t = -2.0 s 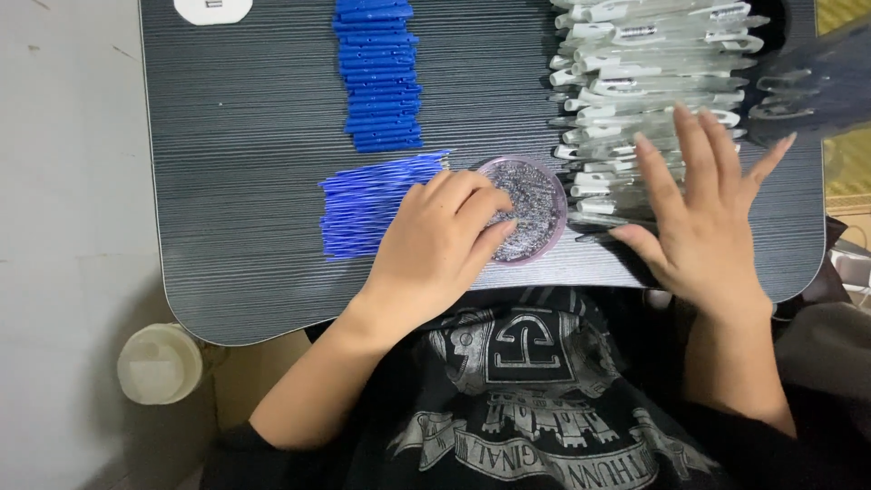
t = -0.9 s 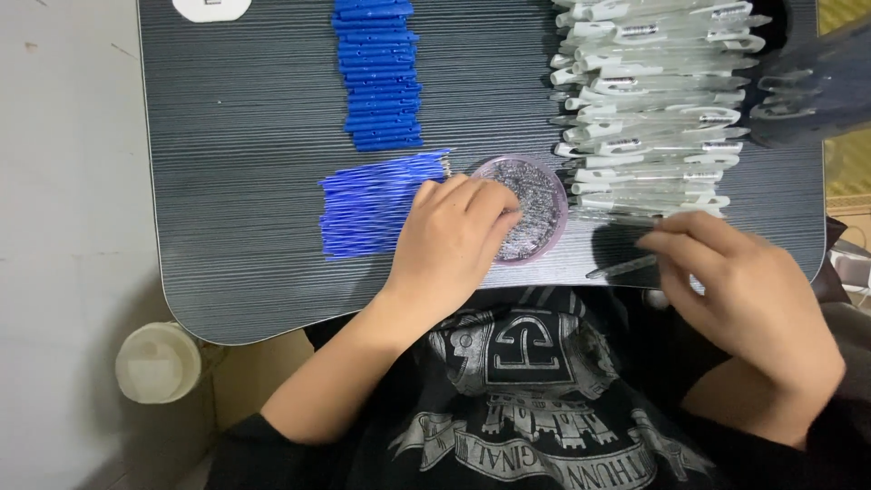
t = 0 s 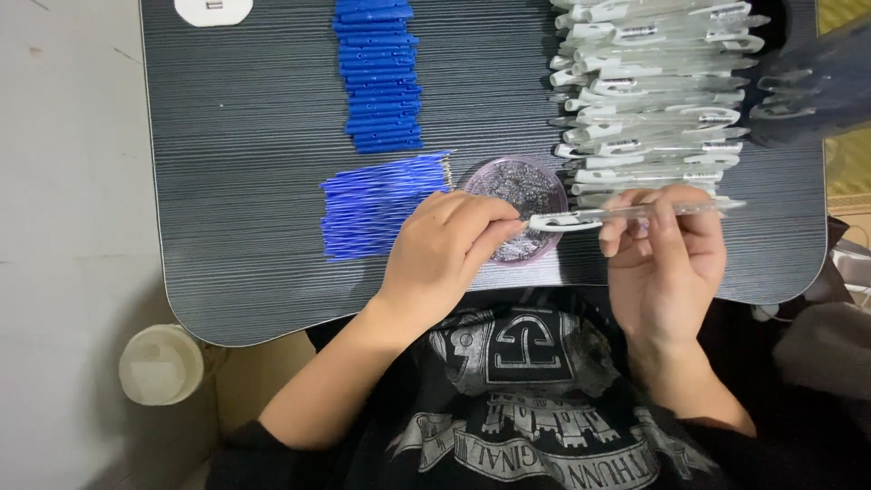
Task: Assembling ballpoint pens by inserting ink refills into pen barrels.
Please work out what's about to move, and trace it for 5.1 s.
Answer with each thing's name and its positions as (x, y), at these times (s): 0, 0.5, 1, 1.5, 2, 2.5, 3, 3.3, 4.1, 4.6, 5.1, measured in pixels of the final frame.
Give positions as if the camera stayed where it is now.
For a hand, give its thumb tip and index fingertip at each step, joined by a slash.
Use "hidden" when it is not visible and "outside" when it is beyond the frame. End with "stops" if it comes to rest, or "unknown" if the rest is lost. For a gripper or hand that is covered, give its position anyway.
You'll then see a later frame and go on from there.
clear pen barrel with white clip: (633, 214) (590, 205) (711, 226) (638, 211) (589, 214) (591, 229) (609, 218) (616, 218) (605, 204) (590, 222) (583, 248)
blue ink refill: hidden hidden hidden (403, 163) (479, 226) (549, 245) hidden hidden (613, 203) (596, 222) (588, 248)
blue plastic pen plunger: hidden hidden hidden hidden hidden hidden hidden hidden (430, 139) (489, 218) (503, 271)
left hand: (517, 231)/(514, 226) (532, 209)/(516, 210) (364, 176)/(360, 165) (371, 177)/(364, 183) (423, 234)/(425, 237) (457, 311)/(420, 191) (435, 240)/(390, 144) (431, 249)/(383, 138) (417, 143)/(395, 162) (469, 215)/(467, 220) (495, 288)/(497, 269)
right hand: (656, 208)/(648, 207) (621, 211)/(611, 204) (712, 200)/(694, 207) (669, 202)/(661, 199) (622, 207)/(617, 208) (614, 217)/(599, 214) (631, 209)/(618, 202) (639, 209)/(625, 201) (638, 210)/(629, 204) (627, 220)/(625, 223) (623, 224)/(611, 259)

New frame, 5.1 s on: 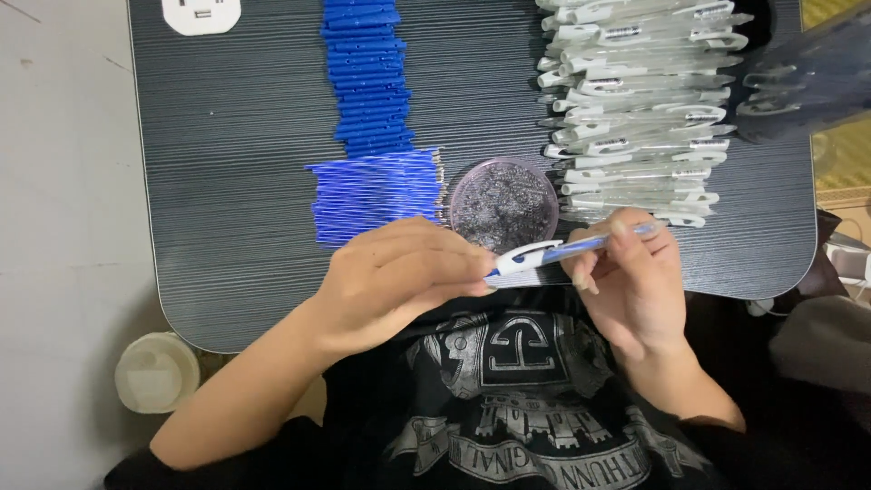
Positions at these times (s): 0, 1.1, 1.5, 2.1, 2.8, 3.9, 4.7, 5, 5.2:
clear pen barrel with white clip: hidden (632, 217) (632, 217) (664, 243) (689, 230) (629, 213) (608, 221) (614, 223) (619, 225)
left hand: (484, 290)/(485, 273) (451, 279)/(458, 272) (462, 252)/(463, 260) (479, 221)/(490, 225) (515, 215)/(508, 216) (524, 242)/(521, 224) (533, 206)/(560, 198) (524, 204)/(609, 170) (535, 207)/(643, 171)

